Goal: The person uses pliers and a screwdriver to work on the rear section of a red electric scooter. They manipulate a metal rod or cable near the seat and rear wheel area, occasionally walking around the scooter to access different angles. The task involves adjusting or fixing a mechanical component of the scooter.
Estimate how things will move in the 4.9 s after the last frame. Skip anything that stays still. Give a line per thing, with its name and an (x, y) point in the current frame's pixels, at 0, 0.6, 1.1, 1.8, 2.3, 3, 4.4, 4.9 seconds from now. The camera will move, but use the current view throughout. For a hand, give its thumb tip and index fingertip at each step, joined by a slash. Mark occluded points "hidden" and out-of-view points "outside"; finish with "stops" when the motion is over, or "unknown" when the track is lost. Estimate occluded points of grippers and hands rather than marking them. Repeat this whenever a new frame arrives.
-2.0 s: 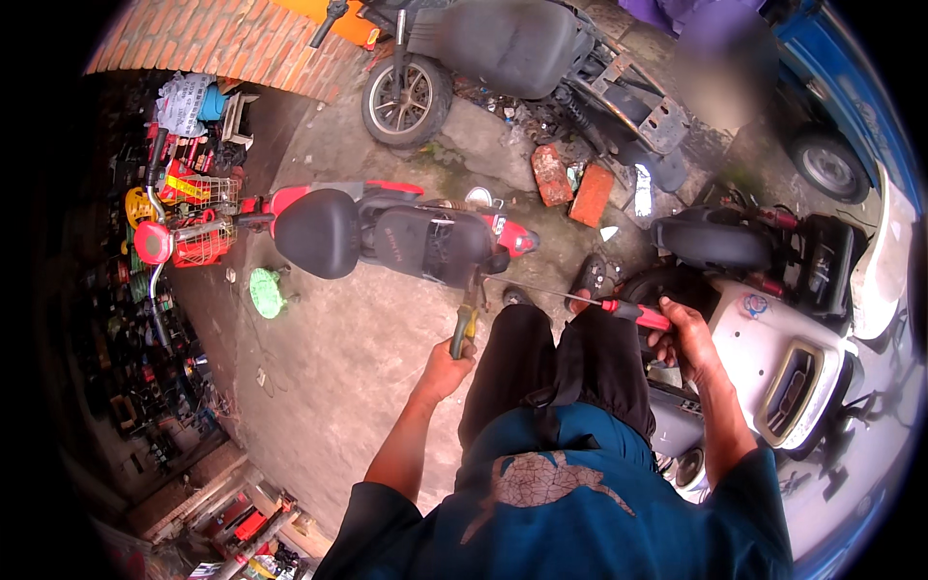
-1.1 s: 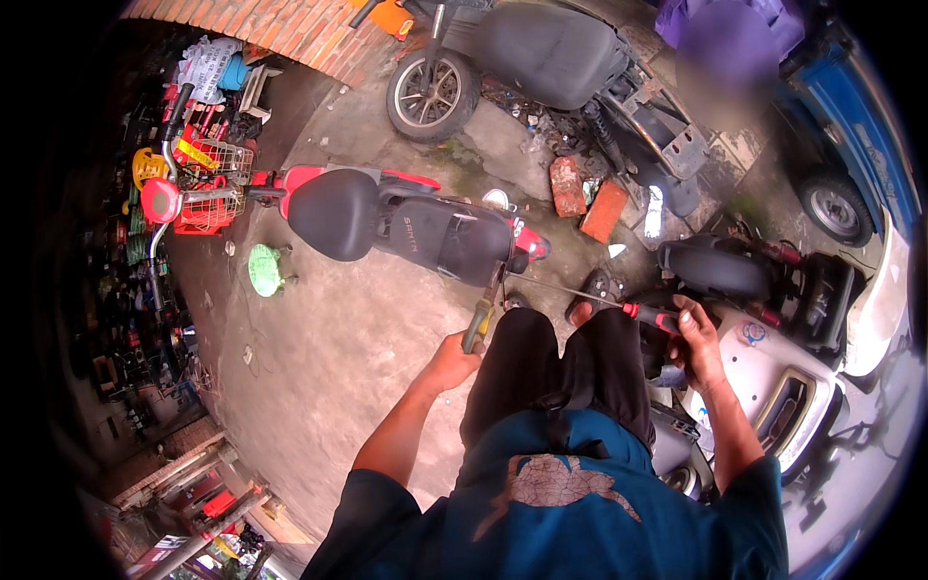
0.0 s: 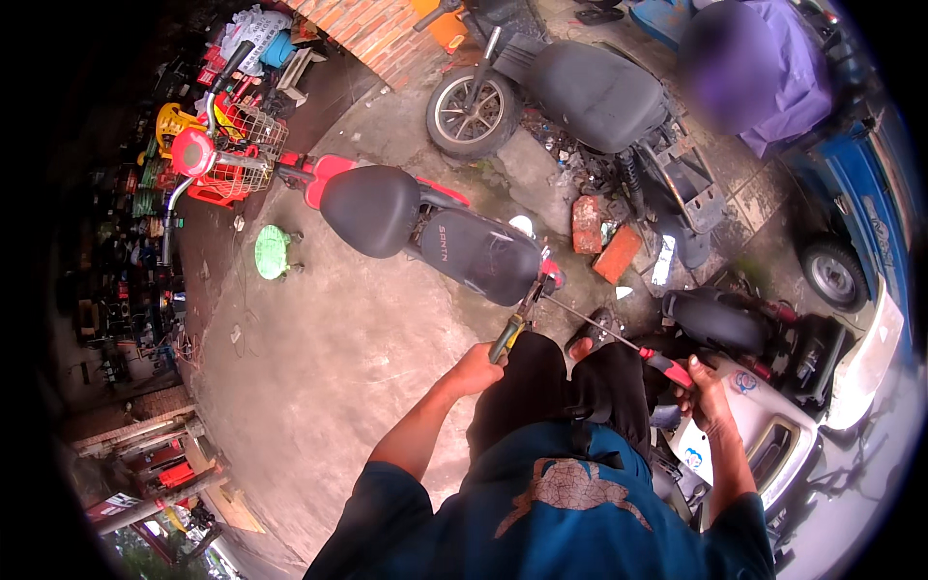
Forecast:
right hand: (690, 358)/(675, 361) (683, 359)/(664, 367) (706, 342)/(688, 356) (704, 349)/(696, 353) (699, 361)/(692, 363) (694, 360)/(700, 345) (704, 355)/(712, 335) (703, 359)/(704, 344)

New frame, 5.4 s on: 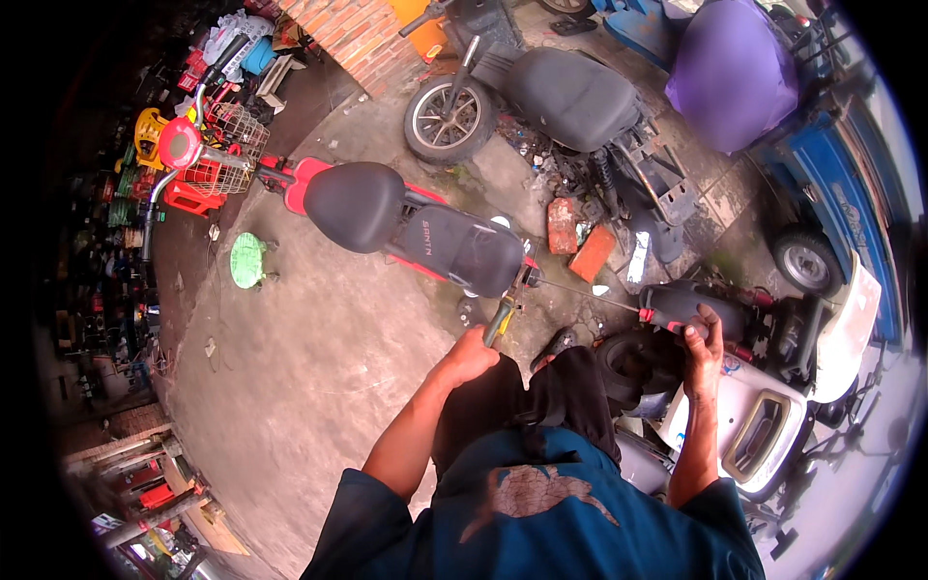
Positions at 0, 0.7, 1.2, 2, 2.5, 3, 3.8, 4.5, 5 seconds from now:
yellow and grey pliers: (503, 310) (496, 310) (497, 310) (498, 310) (500, 310) (501, 311) (501, 314) (500, 310) (484, 312)
right hand: (693, 324)/(697, 307) (690, 320)/(681, 318) (687, 323)/(684, 318) (690, 324)/(693, 311) (690, 325)/(685, 318) (693, 328)/(687, 316) (685, 333)/(687, 320) (686, 319)/(685, 310) (681, 320)/(678, 319)

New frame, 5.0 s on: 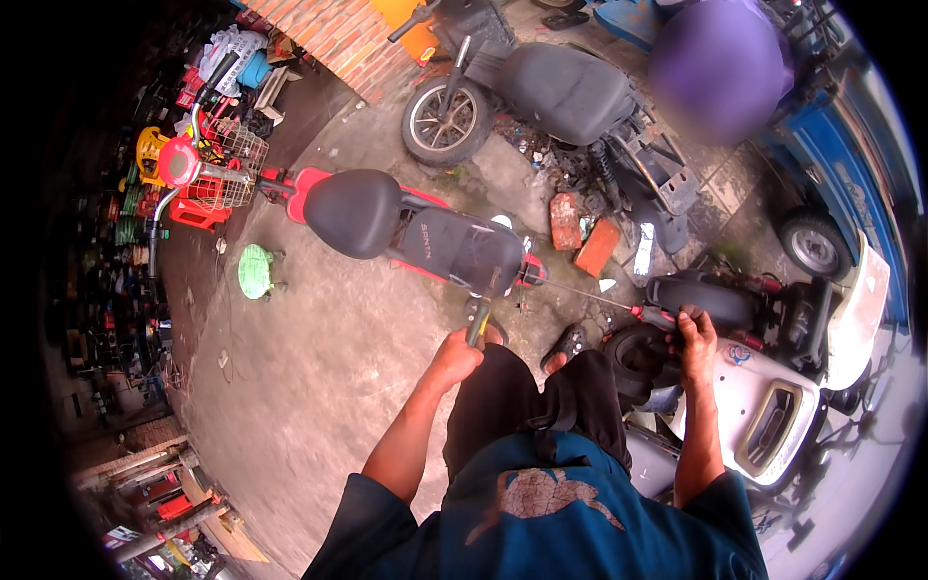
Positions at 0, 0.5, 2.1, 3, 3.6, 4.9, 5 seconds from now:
yellow and grey pliers: (483, 312) (472, 294) (463, 329) (359, 383) (311, 396) (417, 385) (431, 370)
long red-handled screwdriver: (624, 307) (621, 307) (596, 360) (486, 378) (543, 343) (624, 353) (628, 349)
left hand: (483, 360)/(486, 348) (496, 328)/(496, 319) (495, 339)/(494, 340) (385, 393)/(392, 391) (325, 391)/(330, 394) (434, 411)/(433, 400) (443, 403)/(442, 389)
right hand: (684, 313)/(681, 311) (683, 313)/(681, 311) (664, 354)/(664, 355) (536, 349)/(540, 350) (602, 343)/(597, 349) (680, 360)/(677, 369) (683, 355)/(680, 364)

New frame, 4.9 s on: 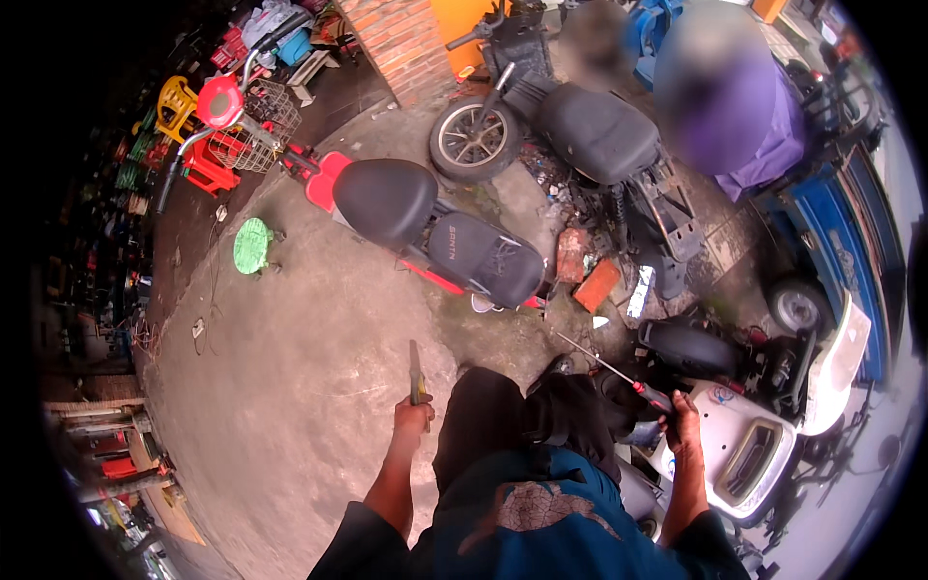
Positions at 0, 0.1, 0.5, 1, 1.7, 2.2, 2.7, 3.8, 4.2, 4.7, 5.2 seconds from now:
yellow and grey pliers: (418, 381) (437, 367) (503, 355) (519, 357) (519, 354) (522, 349) stops
long red-handled screwdriver: (626, 378) (630, 375) (618, 366) stops
left hand: (430, 411)/(430, 400) (444, 403)/(444, 389) (504, 399)/(507, 380) (522, 401)/(522, 380) (521, 399)/(525, 382) (520, 394)/(527, 371) (525, 394)/(533, 370) (518, 391)/(521, 383) stops
right hand: (677, 390)/(673, 398) (680, 387)/(676, 395) (670, 377)/(665, 385) (679, 365)/(673, 374) (676, 365)/(670, 374) (675, 369)/(669, 378) (677, 368)/(671, 377) (671, 366)/(665, 374) (670, 366)/(664, 374) (672, 363)/(665, 371) (658, 377)/(653, 385)

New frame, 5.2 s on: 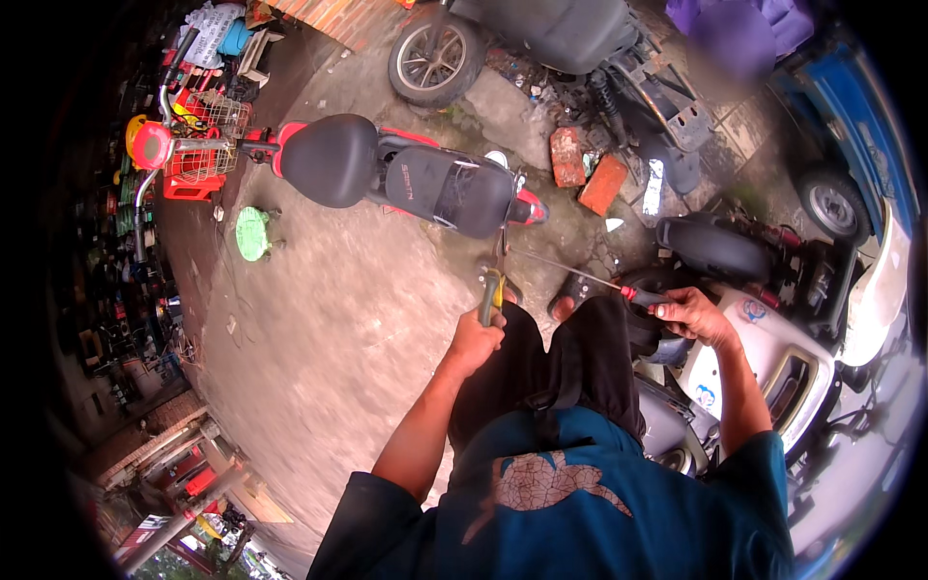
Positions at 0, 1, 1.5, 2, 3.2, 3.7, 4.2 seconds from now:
right hand: (658, 305)/(658, 313) (662, 323)/(662, 305) (656, 321)/(648, 327) (674, 298)/(652, 303) (663, 311)/(661, 282) (660, 308)/(660, 303) (659, 308)/(650, 318)

